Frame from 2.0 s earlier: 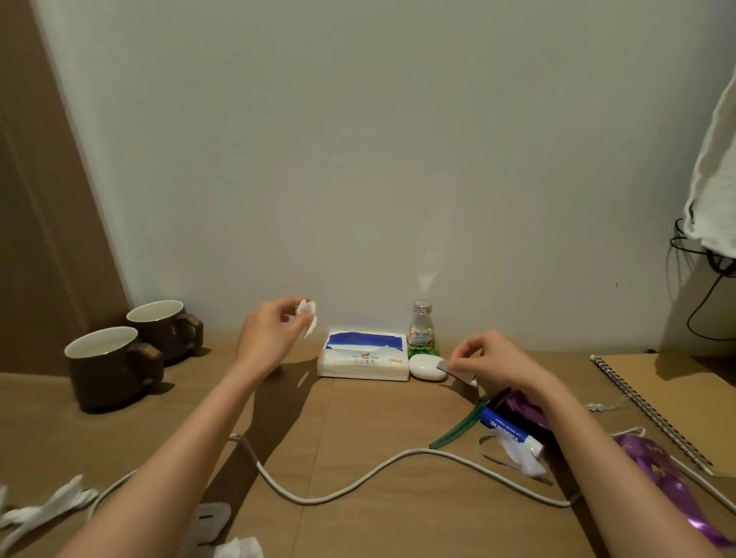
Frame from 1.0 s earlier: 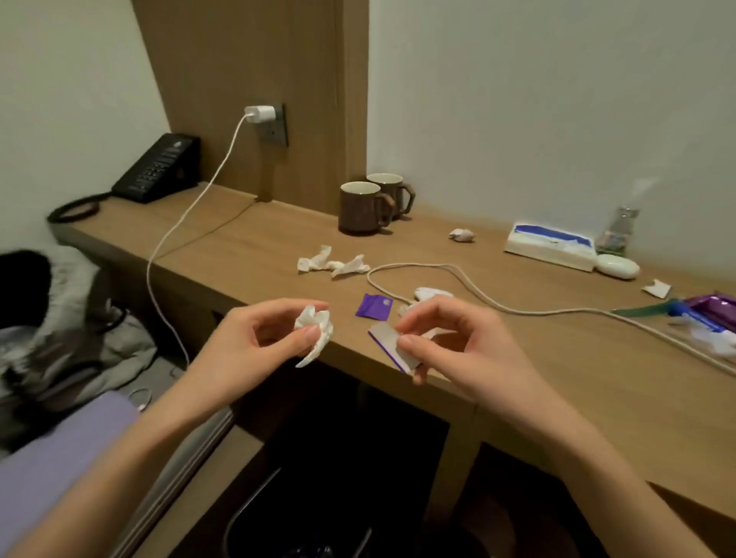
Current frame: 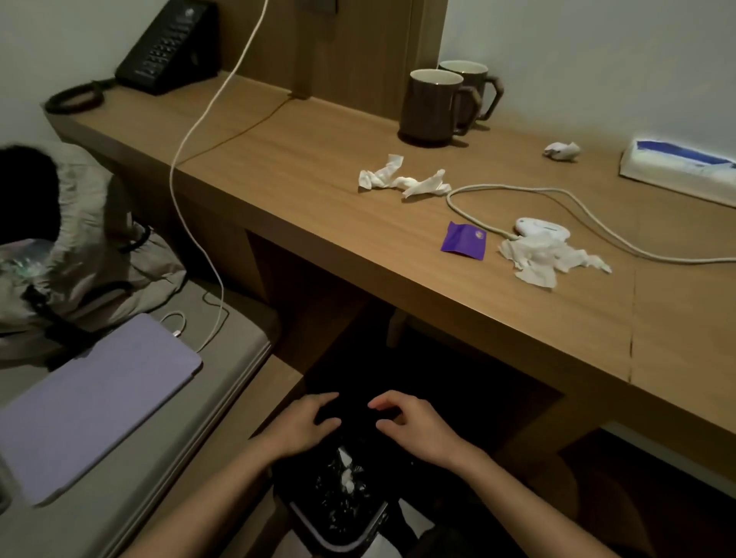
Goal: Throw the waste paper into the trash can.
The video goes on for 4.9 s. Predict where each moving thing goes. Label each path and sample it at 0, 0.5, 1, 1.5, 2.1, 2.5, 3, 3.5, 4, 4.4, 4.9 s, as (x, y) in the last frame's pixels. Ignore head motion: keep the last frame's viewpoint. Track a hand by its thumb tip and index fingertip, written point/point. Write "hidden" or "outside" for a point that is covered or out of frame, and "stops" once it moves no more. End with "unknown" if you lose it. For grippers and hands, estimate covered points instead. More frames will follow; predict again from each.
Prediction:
twisted white tissue: (404, 181) (404, 181) (404, 181) (412, 177) (393, 251) (335, 415) (349, 474) (349, 474) hidden hidden hidden
large crumpled white tissue: (547, 259) (547, 259) (523, 256) (532, 242) (495, 303) (398, 432) (361, 458) hidden hidden hidden hidden
left hand: (341, 419)/(340, 391) (409, 297)/(431, 254) (421, 182)/(412, 139) (401, 181)/(403, 162) (376, 259)/(386, 238) (330, 411)/(340, 407) (340, 451)/(339, 418) (371, 368)/(384, 336) (485, 228)/(486, 191) (492, 234)/(470, 192) (486, 250)/(492, 198)
right hand: (376, 420)/(366, 403) (523, 314)/(494, 285) (518, 263)/(517, 226) (555, 241)/(546, 238) (510, 307)/(492, 298) (394, 429)/(390, 431) (369, 448)/(369, 426) (410, 404)/(390, 382) (613, 251)/(594, 221) (548, 226)/(534, 201) (543, 237)/(534, 211)

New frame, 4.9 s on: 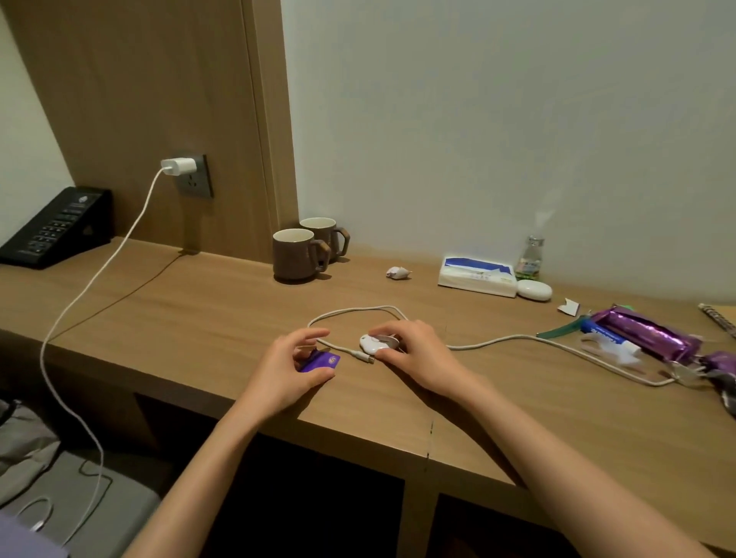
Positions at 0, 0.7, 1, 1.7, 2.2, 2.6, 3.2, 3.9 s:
small purple sachet: (320, 361) (331, 363) (330, 365) (330, 368) (327, 365) (312, 354) (196, 501) hidden
small white plastic gadget: (377, 343) (510, 314) stops
crumpled paper ball: (397, 273) (397, 273) (397, 273) (397, 273) (394, 277) (373, 272) (271, 478) outside
left hand: (333, 367)/(331, 325) (346, 370)/(345, 331) (346, 372)/(347, 332) (346, 378)/(348, 327) (344, 380)/(342, 326) (328, 363)/(321, 317) (214, 516)/(215, 453) outside
right hand: (374, 348)/(367, 328) (504, 319)/(508, 303) (503, 317)/(505, 309) (404, 283)/(403, 264) (393, 277)/(391, 272) (369, 276)/(363, 262) (269, 493)/(254, 464) outside

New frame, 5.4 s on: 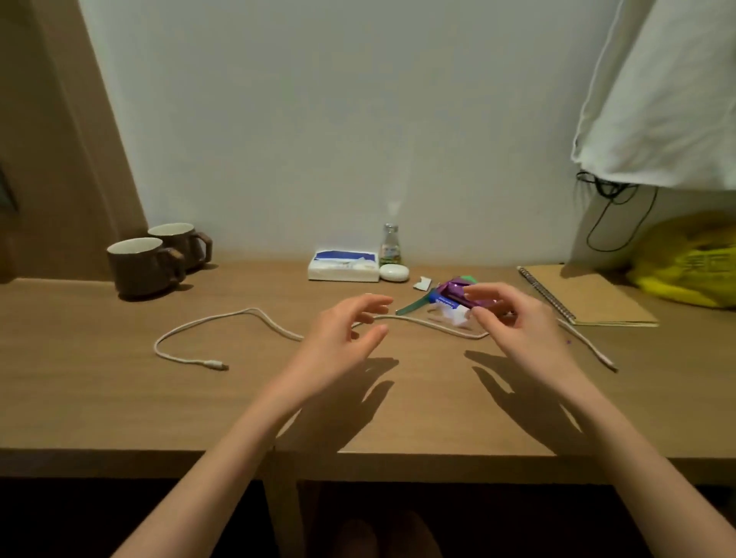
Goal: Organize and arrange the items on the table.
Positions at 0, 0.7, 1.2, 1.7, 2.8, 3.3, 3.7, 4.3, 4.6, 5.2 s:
sealed purple snack packet: (463, 293) (470, 290) (482, 271) (489, 265) (489, 269) (369, 251) (299, 274) (301, 285) (304, 280) (297, 261)
blue lip balm tube: (446, 301) (446, 301) (449, 310) (443, 314) (410, 276) (278, 254) (264, 278) (277, 272) hidden hidden
left hand: (388, 324)/(395, 295) (457, 301)/(457, 281) (450, 307)/(455, 292) (444, 307)/(447, 298) (415, 269)/(417, 249) (290, 243)/(280, 227) (271, 266)/(261, 264) (285, 267)/(277, 260) (324, 296)/(308, 266) (294, 275)/(297, 252)
right hand: (474, 307)/(464, 287) (475, 296)/(477, 277) (487, 280)/(493, 261) (488, 277)/(498, 254) (487, 280)/(497, 258) (376, 263)/(379, 240) (304, 281)/(308, 263) (320, 282)/(311, 266) (363, 268)/(355, 255) (360, 277)/(357, 270)

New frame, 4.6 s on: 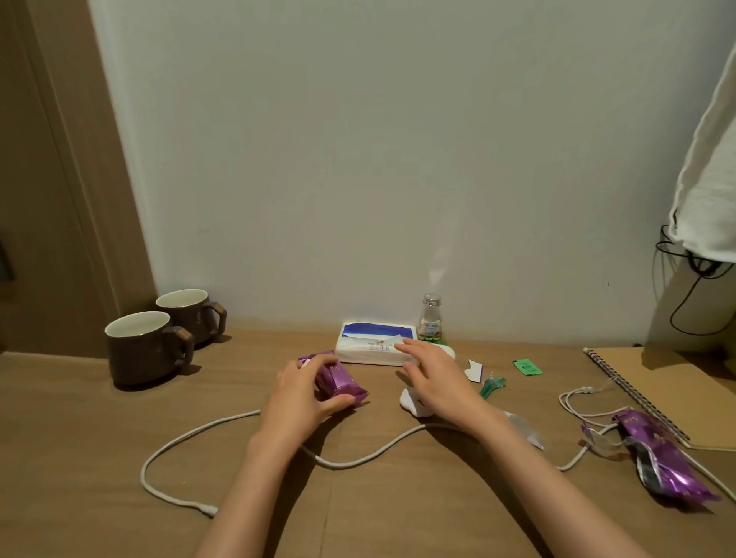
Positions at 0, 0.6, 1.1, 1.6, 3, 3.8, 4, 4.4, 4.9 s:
small white plastic gadget: (413, 403) (413, 403) (413, 403) (417, 401) (457, 344) stops
sealed purple snack packet: (335, 379) (324, 344) stops
blue lip balm tube: hidden hidden hidden hidden (371, 368) (399, 368) (377, 367) (353, 366) (355, 381)
long green hair clip: (491, 388) (491, 388) (491, 388) (491, 388) (491, 388) (489, 394) (478, 397) (396, 376) (382, 365)
left hand: (358, 395)/(339, 352) (320, 358)/(323, 328) (310, 357)/(324, 322) (330, 348)/(323, 304) (367, 369)/(375, 339) (401, 367)/(409, 349) (389, 362)/(391, 356) (373, 364)/(375, 354) (362, 377)/(372, 360)
right hand: (406, 358)/(394, 339) (401, 366)/(394, 353) (400, 367)/(393, 354) (408, 387)/(417, 367) (457, 345)/(460, 338) (492, 385)/(476, 374) (481, 392)/(471, 384) (410, 375)/(402, 366) (389, 366)/(383, 353)

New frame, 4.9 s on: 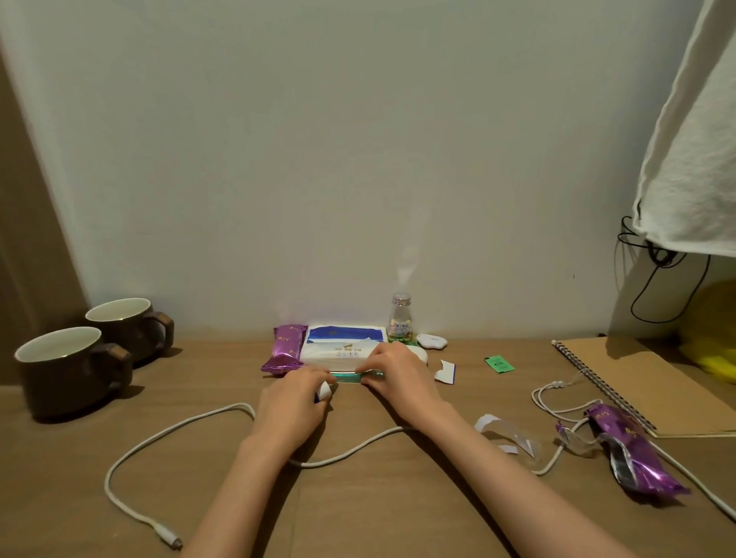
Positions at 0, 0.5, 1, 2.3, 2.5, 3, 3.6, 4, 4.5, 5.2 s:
blue lip balm tube: (322, 392) (342, 384) (367, 373) (454, 355) (455, 371) (449, 367) (436, 364) (435, 360) (431, 360) (426, 361)
torn white card scrap: (445, 372) (445, 372) hidden (445, 387) (441, 410) stops
white oval earbud case: (417, 354) (417, 354) (417, 354) (417, 354) (417, 354) (417, 354) (417, 354) (409, 360) stops
left hand: (329, 387)/(339, 368) (342, 376)/(334, 338) (375, 384)/(380, 338) (369, 378)/(364, 345) (371, 378)/(366, 346) (368, 375)/(365, 344) (370, 375)/(367, 345) (368, 375)/(366, 349) stops
right hand: (358, 373)/(351, 359) (362, 357)/(357, 346) (368, 363)/(364, 357) (447, 358)/(453, 367) (446, 357)/(446, 367) (438, 355)/(447, 373) (437, 345)/(436, 339) (418, 361)/(423, 351) (419, 353)/(426, 355) (428, 354)/(432, 350)

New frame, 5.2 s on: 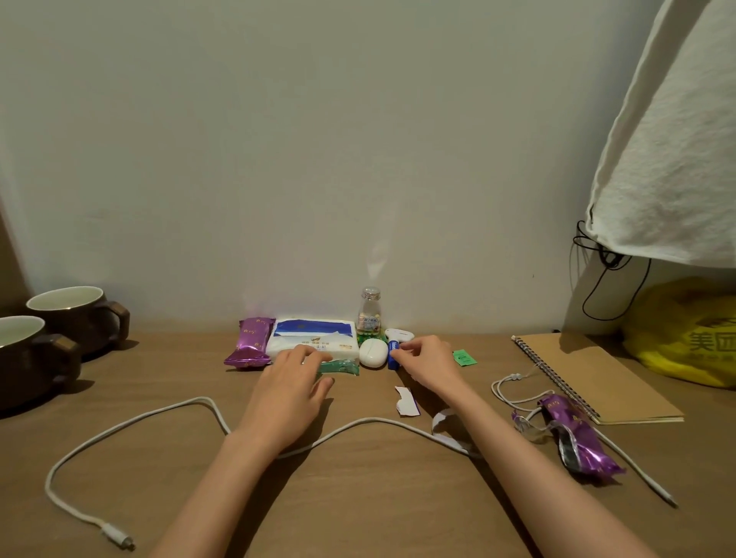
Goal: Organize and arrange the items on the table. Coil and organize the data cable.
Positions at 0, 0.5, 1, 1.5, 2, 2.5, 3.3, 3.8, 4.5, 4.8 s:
torn purple foil wrapper: (577, 436) (577, 436) (599, 422) (609, 397) (464, 481) outside outside outside hidden hidden
curled white paper strip: (445, 426) (445, 426) (445, 426) (443, 428) (269, 469) outside outside hidden hidden hidden
left hand: (336, 370)/(335, 344) (418, 444)/(410, 405) (427, 413)/(427, 390) (455, 393)/(458, 379) (248, 440)/(272, 411) outside outside outside (493, 501)/(494, 452) (509, 460)/(502, 425)
right hand: (395, 348)/(399, 344) (521, 392)/(528, 361) (580, 421)/(572, 387) (591, 395)/(597, 371) (448, 420)/(454, 397) outside outside outside (578, 435)/(560, 412) (588, 417)/(575, 404)

